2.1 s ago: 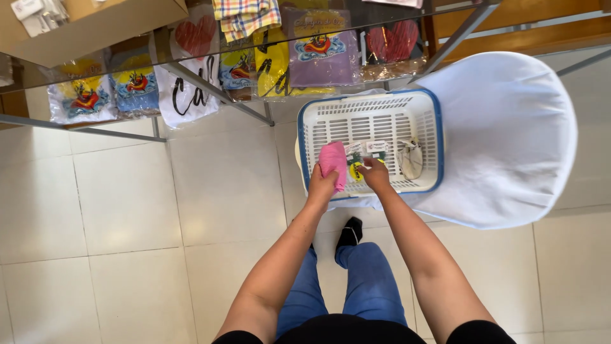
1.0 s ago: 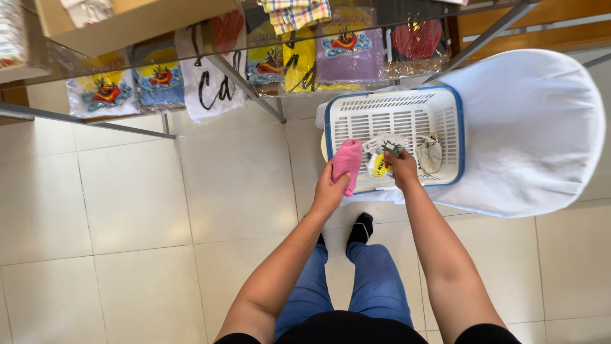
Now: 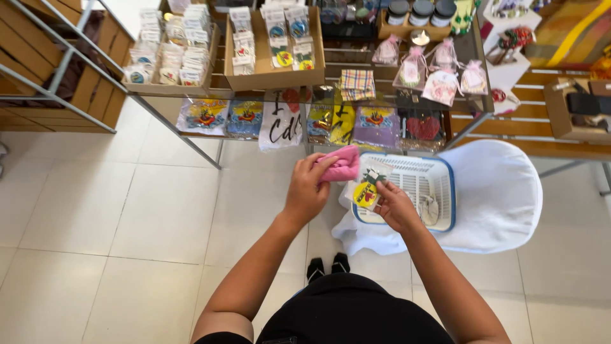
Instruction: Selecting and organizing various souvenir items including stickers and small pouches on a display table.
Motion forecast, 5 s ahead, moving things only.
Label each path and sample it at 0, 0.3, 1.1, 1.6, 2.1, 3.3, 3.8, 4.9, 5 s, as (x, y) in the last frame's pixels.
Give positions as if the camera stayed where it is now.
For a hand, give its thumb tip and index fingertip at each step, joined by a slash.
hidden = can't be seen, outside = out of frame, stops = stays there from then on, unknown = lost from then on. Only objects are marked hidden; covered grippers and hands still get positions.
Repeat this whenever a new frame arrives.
pink cloth: (341, 163) (359, 170) (240, 137) (202, 96) (209, 35) outside outside outside outside
yellow keychain packet: (368, 188) (368, 186) (240, 125) (224, 69) (250, 14) (250, 30) (252, 30) (245, 10) (245, 11)
left hand: (327, 179)/(340, 158) (345, 182)/(357, 166) (240, 141)/(240, 125) (199, 102)/(196, 90) (211, 41)/(204, 30) outside outside outside outside
right hand: (380, 183)/(377, 182) (380, 173)/(378, 170) (263, 126)/(268, 120) (260, 81)/(265, 77) (276, 34)/(281, 31) (275, 35)/(286, 39) (276, 43)/(281, 43) (278, 27)/(281, 26) (279, 27)/(281, 26)

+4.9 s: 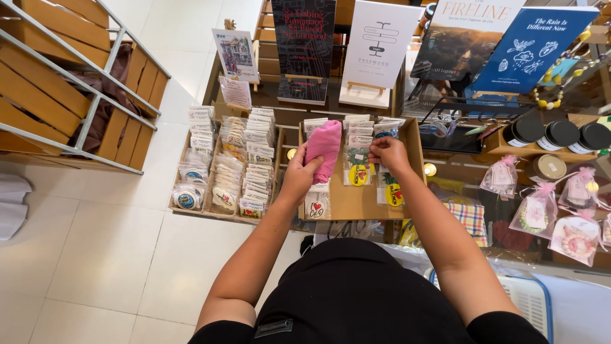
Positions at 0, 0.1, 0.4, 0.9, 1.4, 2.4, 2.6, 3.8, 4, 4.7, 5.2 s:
pink cloth: (324, 149) (326, 151) (336, 156) (350, 161) (357, 162) (343, 162) (341, 163) (337, 156) stops
yellow and green keychain packet: (392, 190) (392, 190) (392, 190) (395, 186) (390, 186) (395, 182) (395, 185) (391, 176) (389, 173) (400, 167) (400, 167)
left hand: (327, 160)/(322, 141) (329, 161)/(323, 142) (337, 166)/(332, 147) (350, 170)/(347, 151) (355, 172)/(354, 152) (344, 173)/(340, 153) (343, 171)/(338, 152) (339, 165)/(335, 145) stops
right hand: (372, 147)/(374, 143) (372, 147)/(374, 143) (372, 146)/(375, 143) (395, 180)/(393, 171) (386, 178)/(396, 156) (384, 171)/(394, 146) (385, 171)/(395, 149) (387, 154)/(387, 150) (388, 152)/(386, 143) (357, 156)/(368, 137) (352, 164)/(360, 143)

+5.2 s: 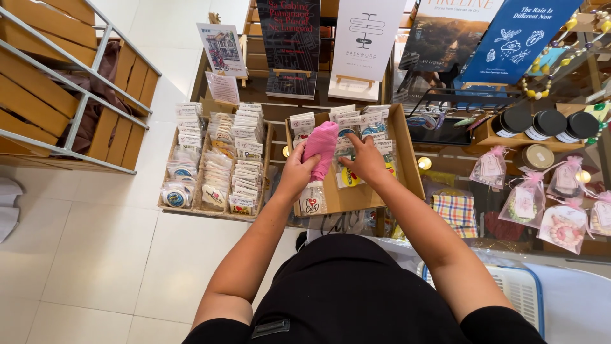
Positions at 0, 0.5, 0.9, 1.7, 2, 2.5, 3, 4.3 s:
pink cloth: (321, 148) (318, 146) (324, 148) (359, 173) stops
yellow keychain packet: (348, 170) (349, 173) (346, 170) (350, 161) stops
left hand: (323, 158)/(318, 139) (323, 158)/(316, 138) (328, 159)/(322, 139) (361, 156)/(366, 154) (370, 108)/(371, 100) (369, 99)/(370, 98) (380, 104)/(379, 102) (382, 113)/(384, 103)
right hand: (341, 159)/(349, 137) (345, 168)/(352, 150) (354, 183)/(345, 158) (374, 122)/(385, 113) (363, 124)/(381, 115) (378, 118)/(385, 118) (391, 114)/(391, 113) (382, 153)/(387, 138)

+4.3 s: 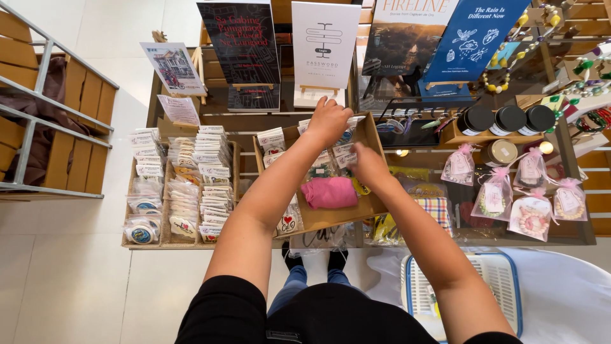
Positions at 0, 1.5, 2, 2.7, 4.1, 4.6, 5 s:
pink cloth: (329, 192) (343, 191) (326, 291) outside outside (506, 306) (485, 288)
left hand: (346, 127)/(346, 117) (310, 212)/(308, 195) (318, 291)/(317, 259) outside outside/(548, 342) (514, 321)/(495, 294) (492, 299)/(472, 278)
right hand: (350, 167)/(353, 152) (344, 193)/(351, 180) (328, 296)/(340, 267) outside outside (513, 316)/(510, 309) (481, 296)/(483, 291)

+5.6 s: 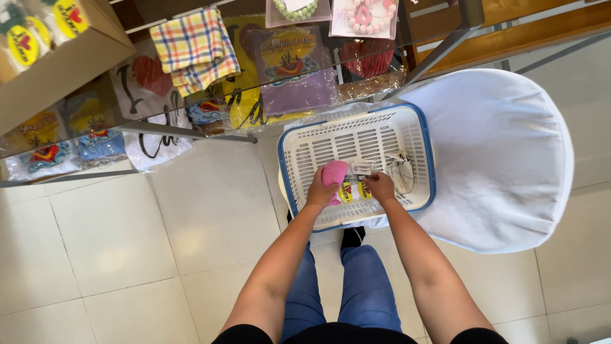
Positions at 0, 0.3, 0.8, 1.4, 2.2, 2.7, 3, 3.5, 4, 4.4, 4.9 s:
pink cloth: (334, 176) (340, 181) (334, 242) (238, 322) outside outside outside outside outside outside outside
yellow keychain packet with white header: (364, 183) (374, 176) (370, 198) (287, 263) (139, 241) (94, 200) (64, 168) (11, 73) outside (34, 70) (26, 76)
left hand: (336, 183)/(323, 165) (347, 196)/(330, 166) (325, 264)/(322, 229) (241, 341)/(223, 314) outside outside outside outside outside outside outside
right hand: (363, 181)/(367, 179) (380, 173)/(382, 171) (385, 201)/(388, 209) (283, 266)/(274, 257) (135, 265)/(128, 261) (84, 219)/(75, 206) (53, 180)/(41, 159) outside outside (17, 74)/(32, 54) (20, 68)/(29, 44)

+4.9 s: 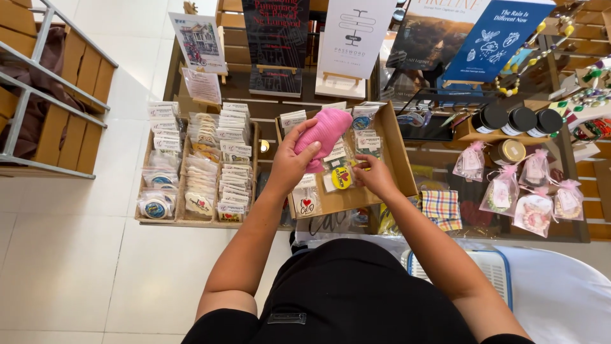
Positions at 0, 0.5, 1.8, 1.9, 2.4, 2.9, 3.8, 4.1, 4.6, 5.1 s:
pink cloth: (323, 136) (362, 161) outside outside outside outside (468, 293) (468, 296) (463, 294) (480, 311)
yellow keychain packet with white header: (339, 171) (349, 160) stops
yellow keychain packet: (435, 288) (435, 288) (435, 288) (435, 288) (435, 288) (435, 288) (435, 288) (442, 299) (442, 290) (494, 306)
left hand: (320, 145)/(317, 122) (359, 170)/(356, 146) outside outside outside outside (474, 305)/(457, 280) (471, 306)/(457, 281) (466, 304)/(454, 280) (489, 324)/(466, 294)
right hand: (354, 171)/(357, 158) (388, 180)/(384, 169) outside outside outside outside (446, 291)/(450, 285) (446, 291)/(453, 278) (448, 287)/(453, 282) (516, 309)/(518, 308)

